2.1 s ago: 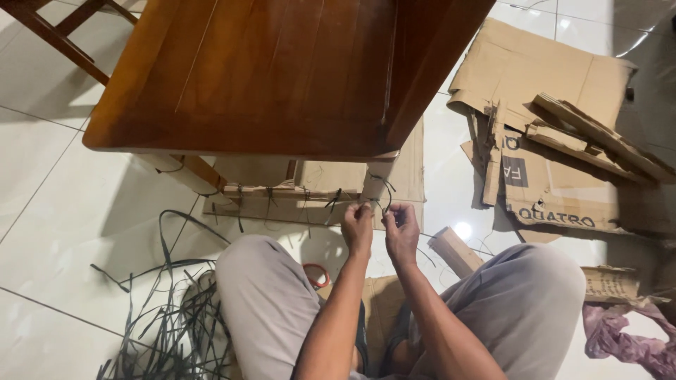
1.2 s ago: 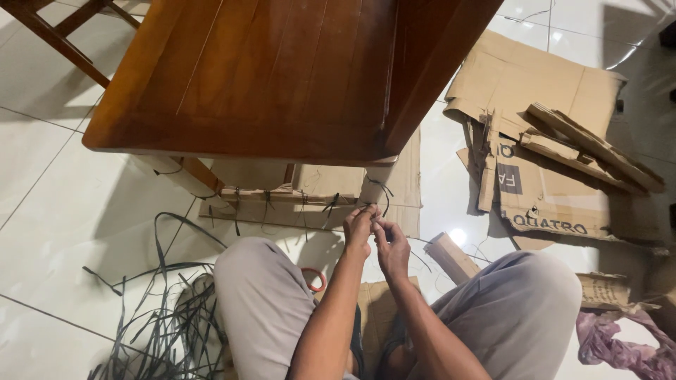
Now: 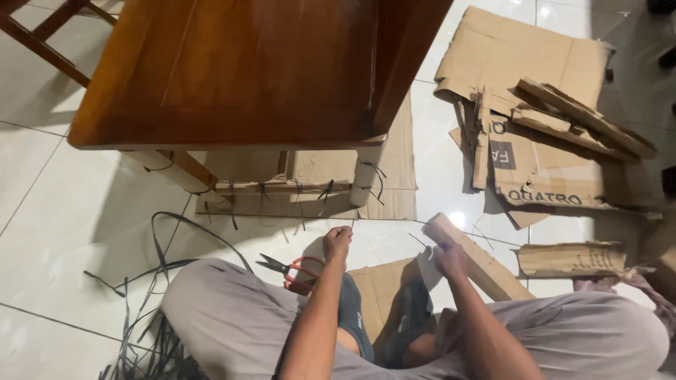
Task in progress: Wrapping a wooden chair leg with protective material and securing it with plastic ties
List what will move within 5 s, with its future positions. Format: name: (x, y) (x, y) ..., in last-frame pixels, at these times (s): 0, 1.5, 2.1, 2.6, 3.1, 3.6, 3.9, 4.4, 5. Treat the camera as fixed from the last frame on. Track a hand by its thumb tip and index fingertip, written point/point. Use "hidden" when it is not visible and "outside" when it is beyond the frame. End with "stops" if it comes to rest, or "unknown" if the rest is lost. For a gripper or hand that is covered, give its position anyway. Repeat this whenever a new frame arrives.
short black plastic tie: (421, 242) (327, 250) (281, 279) (268, 302) hidden hidden hidden hidden hidden
thin black plastic tie: hidden hidden hidden hidden (258, 305) (257, 304) (241, 304) (242, 298) (240, 295)
left hand: (350, 229)/(351, 227) (323, 239)/(325, 235) (268, 272)/(271, 267) (270, 304)/(270, 298) (247, 307)/(236, 300) (207, 313)/(199, 310) (207, 306)/(198, 307) (221, 298)/(219, 296) (217, 303)/(210, 308)
right hand: (435, 249)/(437, 245) (328, 259)/(328, 251) (290, 289)/(290, 282) (271, 310)/(269, 303) (265, 303)/(264, 295) (263, 296)/(263, 289) (258, 297)/(259, 293) (247, 289)/(257, 297) (256, 287)/(259, 284)

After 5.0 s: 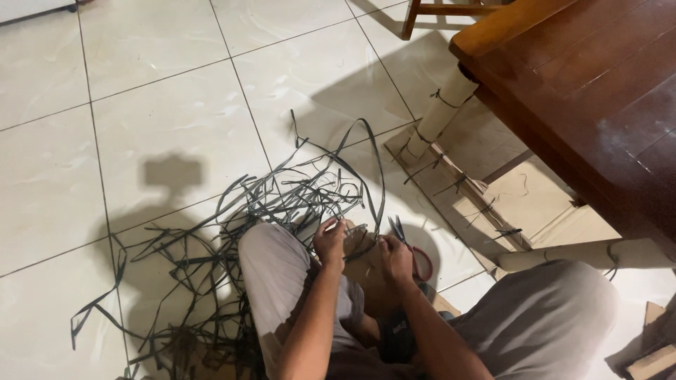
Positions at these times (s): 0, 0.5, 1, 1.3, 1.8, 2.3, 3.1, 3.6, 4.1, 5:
thin black plastic tie: (362, 232) (378, 233) (405, 245) (426, 266) (464, 287) (503, 275) (507, 237) (504, 237) (491, 251) (489, 255)
left hand: (345, 220)/(335, 218) (374, 234)/(373, 230) (397, 257)/(400, 254) (412, 276)/(415, 273) (447, 284)/(447, 282) (477, 259)/(479, 254) (496, 233)/(489, 226) (495, 236)/(491, 233) (481, 231)/(475, 233) (494, 255)/(489, 252)
right hand: (380, 240)/(380, 239) (376, 224)/(372, 234) (419, 227)/(419, 227) (447, 233)/(448, 236) (495, 267)/(497, 274) (536, 280)/(533, 283) (524, 240)/(524, 241) (521, 244)/(523, 245) (511, 253)/(513, 255) (494, 260)/(491, 260)

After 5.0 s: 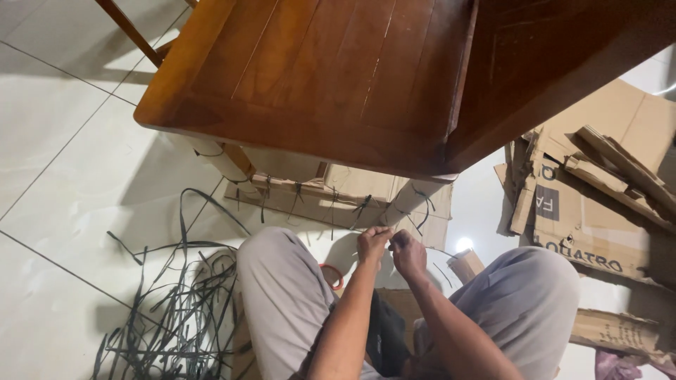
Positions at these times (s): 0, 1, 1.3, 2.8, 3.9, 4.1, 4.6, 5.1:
left hand: (394, 231)/(389, 229) (385, 241)/(387, 235) (389, 239)/(388, 232) (383, 242)/(388, 242) (387, 225)/(386, 227) (386, 228)/(385, 228) (387, 237)/(385, 232) (380, 232)/(383, 238)

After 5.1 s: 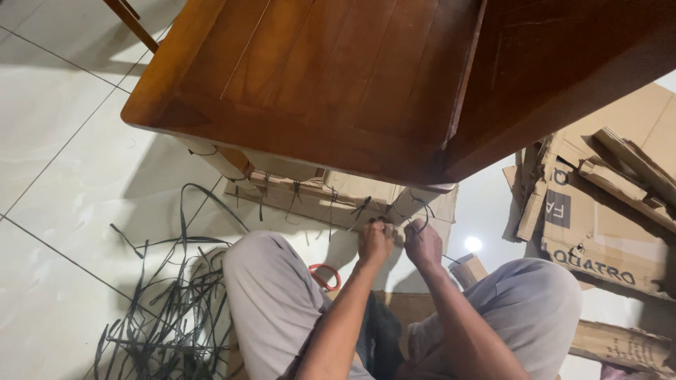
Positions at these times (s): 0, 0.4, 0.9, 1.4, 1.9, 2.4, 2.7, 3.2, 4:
right hand: (408, 230)/(406, 234) (413, 220)/(413, 224) (409, 218)/(413, 219) (404, 226)/(400, 224) (401, 225)/(398, 220) (397, 227)/(399, 226) (397, 226)/(396, 224) (400, 225)/(402, 220) (400, 228)/(396, 225)

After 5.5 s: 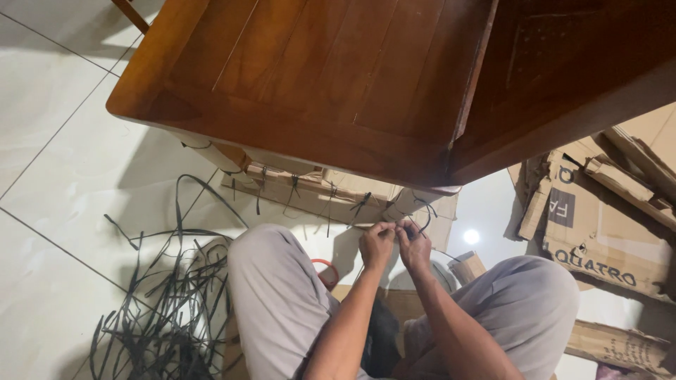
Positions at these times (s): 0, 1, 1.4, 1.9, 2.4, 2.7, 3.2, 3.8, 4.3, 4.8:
thin black plastic tie: (396, 226) (396, 224) (397, 222) (399, 226) (399, 227) (399, 228) (396, 233) (396, 231) (406, 218) (419, 226)
left hand: (390, 232)/(393, 228) (390, 226)/(388, 227) (392, 225)/(391, 226) (397, 224)/(397, 228) (399, 224)/(397, 227) (398, 225)/(397, 225) (398, 224)/(398, 227) (395, 224)/(393, 226) (386, 220)/(387, 219) (386, 209)/(388, 203)
right hand: (397, 231)/(396, 227) (401, 228)/(406, 225) (402, 227)/(410, 225) (400, 228)/(409, 224) (399, 230)/(407, 225) (398, 233)/(405, 228) (402, 237)/(399, 235) (399, 239)/(397, 237) (435, 224)/(435, 220) (478, 204)/(480, 188)

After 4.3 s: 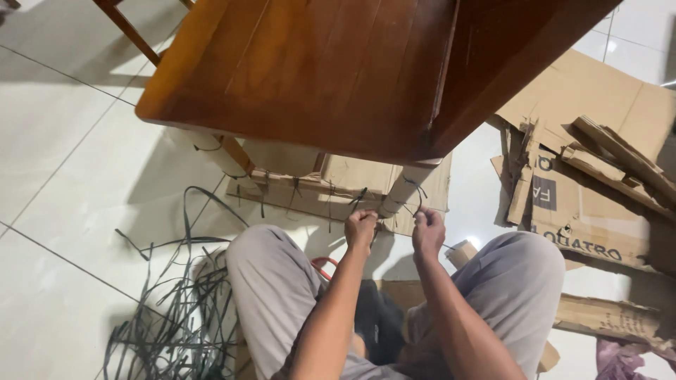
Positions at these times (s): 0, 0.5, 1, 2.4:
brown wooden chair: (322, 61) (322, 61) (322, 61) (378, 25)
thin black plastic tie: (394, 210) (401, 208) (401, 208) (432, 174)
left hand: (376, 214)/(377, 213) (370, 195)/(372, 191) (310, 175)/(312, 168) (234, 122)/(237, 104)
right hand: (420, 213)/(421, 210) (449, 181)/(451, 167) (421, 162)/(451, 136) (482, 112)/(501, 100)

